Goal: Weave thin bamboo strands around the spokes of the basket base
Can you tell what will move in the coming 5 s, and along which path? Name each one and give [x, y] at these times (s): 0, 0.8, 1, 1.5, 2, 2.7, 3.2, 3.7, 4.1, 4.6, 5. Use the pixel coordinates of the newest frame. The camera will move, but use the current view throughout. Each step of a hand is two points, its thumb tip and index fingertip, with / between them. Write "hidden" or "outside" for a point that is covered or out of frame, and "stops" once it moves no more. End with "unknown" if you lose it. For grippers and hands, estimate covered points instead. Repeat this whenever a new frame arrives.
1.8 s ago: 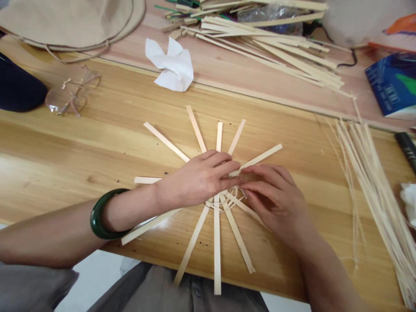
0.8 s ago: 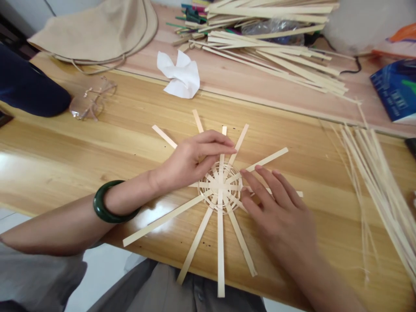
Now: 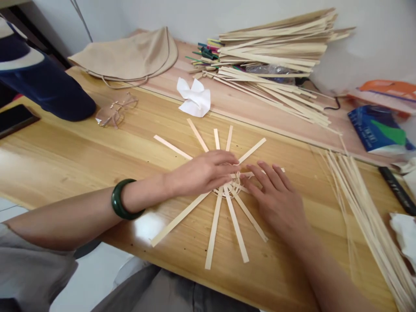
left hand: [231, 177]/[242, 169] [235, 188]/[243, 176] stops
right hand: [258, 186]/[244, 177] [255, 181]/[246, 178] [261, 185]/[253, 178] [260, 189]/[246, 180] [258, 177]/[250, 171] [255, 176]/[253, 181] [253, 173]/[247, 177] [256, 180]/[255, 183] [258, 181]/[256, 184] [254, 175]/[253, 178] [256, 178]/[253, 181]

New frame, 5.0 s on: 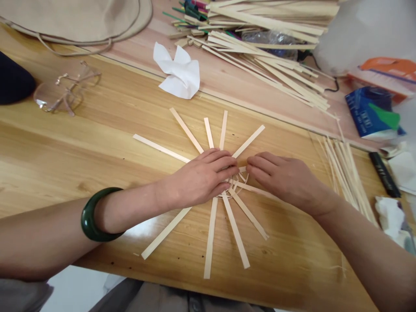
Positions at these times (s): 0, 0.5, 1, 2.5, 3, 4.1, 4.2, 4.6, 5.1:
left hand: [232, 184]/[240, 171] [233, 184]/[241, 172] [233, 185]/[244, 177] [226, 170]/[241, 149] [225, 169]/[239, 160] [226, 172]/[241, 163] [227, 172]/[242, 164] [229, 178]/[243, 173] [230, 180]/[244, 171]
right hand: [255, 172]/[251, 175] [253, 169]/[248, 173] [243, 164]/[239, 167] [239, 179]/[236, 170] [239, 179]/[238, 170] [251, 168]/[241, 163] [247, 168]/[239, 165] [245, 166]/[243, 172] [239, 161]/[241, 167]

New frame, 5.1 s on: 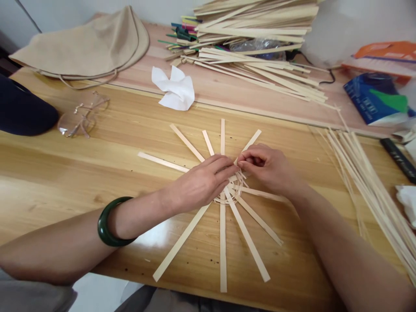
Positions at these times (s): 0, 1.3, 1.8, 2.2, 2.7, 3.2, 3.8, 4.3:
left hand: [231, 181]/[244, 172] [229, 180]/[239, 172] [230, 181]/[238, 171] [230, 179]/[237, 166] [229, 178]/[232, 174] [230, 178]/[236, 169] [232, 181]/[240, 167] [230, 182]/[242, 170]
right hand: [239, 162]/[241, 168] [235, 159]/[254, 159] [243, 162]/[239, 166] [240, 166]/[238, 171] [236, 165]/[236, 169] [243, 160]/[242, 165] [253, 177]/[245, 178] [256, 179]/[243, 183]

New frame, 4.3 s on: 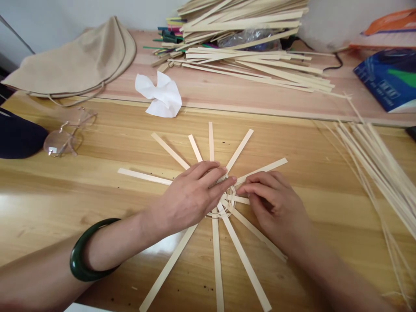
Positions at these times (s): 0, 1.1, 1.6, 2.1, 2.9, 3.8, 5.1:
left hand: [223, 194]/[236, 180] [224, 194]/[234, 178] [224, 194]/[234, 180] [220, 186]/[237, 168] [214, 190]/[231, 182] [216, 191]/[231, 180] [224, 201]/[233, 182]
right hand: [252, 190]/[238, 195] [256, 192]/[235, 194] [257, 192]/[237, 191] [242, 206]/[229, 192] [244, 210]/[226, 192] [272, 188]/[252, 181] [400, 169]/[390, 172]

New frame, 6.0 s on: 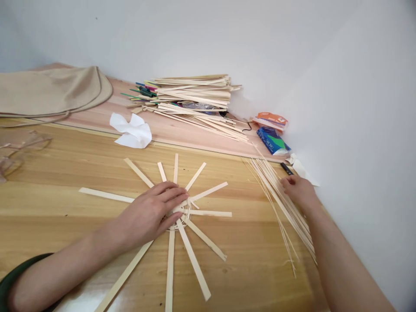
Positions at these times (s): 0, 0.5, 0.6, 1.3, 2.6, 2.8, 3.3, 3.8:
right hand: [283, 179]/[281, 185] [276, 184]/[276, 188] [276, 185]/[277, 189] [283, 182]/[282, 186] [280, 191]/[278, 194] [281, 193]/[279, 195] [283, 194]/[281, 198] [285, 188]/[284, 192]

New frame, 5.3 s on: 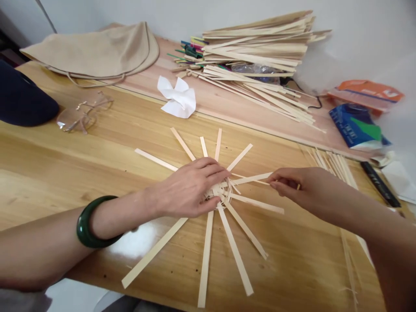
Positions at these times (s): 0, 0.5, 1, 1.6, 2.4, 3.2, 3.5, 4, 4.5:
thin bamboo strand: [296, 190] [291, 177] [279, 164] [271, 150] [277, 160] [277, 162] [280, 170] [282, 181] [288, 180]
left hand: [222, 197]/[232, 173] [213, 186]/[238, 148] [212, 184]/[237, 147] [212, 187]/[238, 149] [212, 187]/[236, 152] [213, 187]/[234, 156] [213, 188]/[235, 157] [212, 188]/[235, 158] [214, 187]/[238, 172]
right hand: [270, 182]/[273, 190] [263, 174]/[264, 180] [254, 166]/[253, 171] [242, 166]/[237, 168] [244, 172]/[235, 174] [240, 175]/[232, 176] [241, 175]/[230, 172] [241, 175]/[236, 173] [250, 175]/[246, 177]

